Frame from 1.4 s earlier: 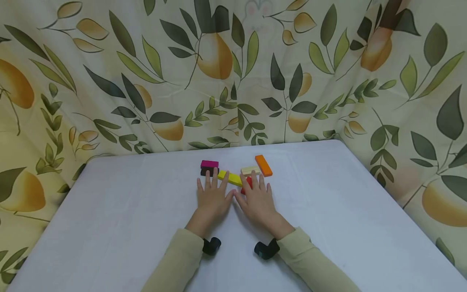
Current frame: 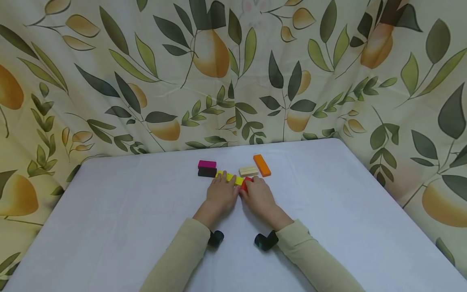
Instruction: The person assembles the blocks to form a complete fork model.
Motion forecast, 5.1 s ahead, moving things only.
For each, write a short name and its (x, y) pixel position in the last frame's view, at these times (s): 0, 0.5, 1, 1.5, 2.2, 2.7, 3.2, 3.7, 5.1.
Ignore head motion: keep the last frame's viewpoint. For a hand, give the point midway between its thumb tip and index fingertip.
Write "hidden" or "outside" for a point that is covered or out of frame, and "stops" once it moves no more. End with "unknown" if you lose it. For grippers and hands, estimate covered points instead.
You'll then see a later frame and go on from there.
yellow block: (231, 178) (230, 178) (230, 180) (230, 180) (230, 183) (229, 185) (229, 189) (230, 190) (230, 194)
red block: (246, 186) (247, 187) (248, 192) (248, 194) (248, 199) (247, 203) (246, 207) (246, 209) (245, 220)
left hand: (246, 182) (245, 181) (246, 184) (246, 186) (243, 188) (243, 189) (242, 194) (242, 195) (242, 200)
right hand: (251, 189) (252, 193) (253, 197) (253, 200) (252, 205) (252, 209) (251, 213) (251, 214) (251, 226)

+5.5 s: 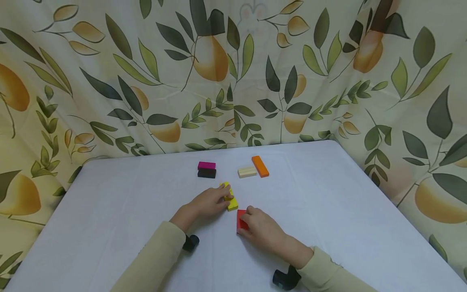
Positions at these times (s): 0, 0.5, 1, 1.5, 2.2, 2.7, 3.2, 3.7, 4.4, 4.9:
yellow block: (230, 196) (230, 198) (230, 199) (229, 200) (228, 204) stops
red block: (242, 221) (241, 226) (239, 228) (238, 231) (234, 236) (232, 237) (230, 236) (229, 233) stops
left hand: (240, 201) (238, 204) (238, 206) (237, 208) (236, 212) stops
right hand: (248, 228) (247, 233) (245, 236) (245, 239) (241, 244) (239, 245) (237, 244) (235, 241) stops

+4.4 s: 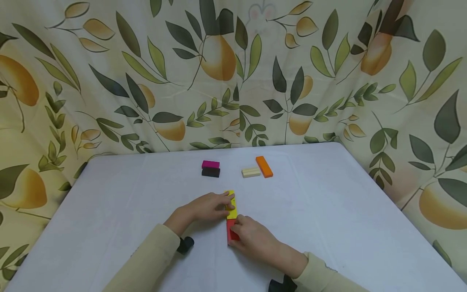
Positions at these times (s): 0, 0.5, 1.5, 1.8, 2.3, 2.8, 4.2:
right hand: (239, 240) (240, 239) (251, 197) (258, 192) (268, 182) (274, 174) (278, 180)

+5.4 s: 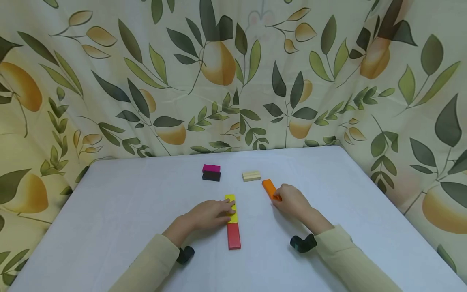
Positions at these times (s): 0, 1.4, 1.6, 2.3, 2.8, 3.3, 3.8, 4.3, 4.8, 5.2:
orange block: (271, 191) (257, 193) (255, 192) (248, 190) (247, 190) (243, 188) (239, 187) (236, 188) (233, 187) (231, 188)
right hand: (281, 199) (267, 201) (264, 201) (259, 199) (257, 197) (254, 195) (252, 194) (250, 192) (246, 191) (244, 190)

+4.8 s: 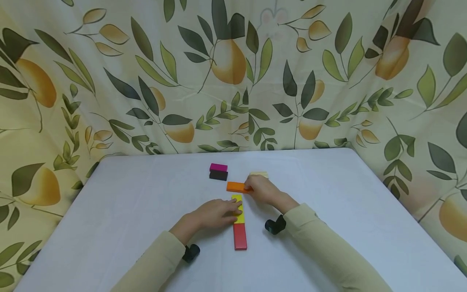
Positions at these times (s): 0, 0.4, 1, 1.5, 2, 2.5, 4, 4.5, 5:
right hand: (254, 191) (252, 190) (251, 192) (250, 193) (250, 194) (250, 195) (256, 187) (269, 185) (270, 182)

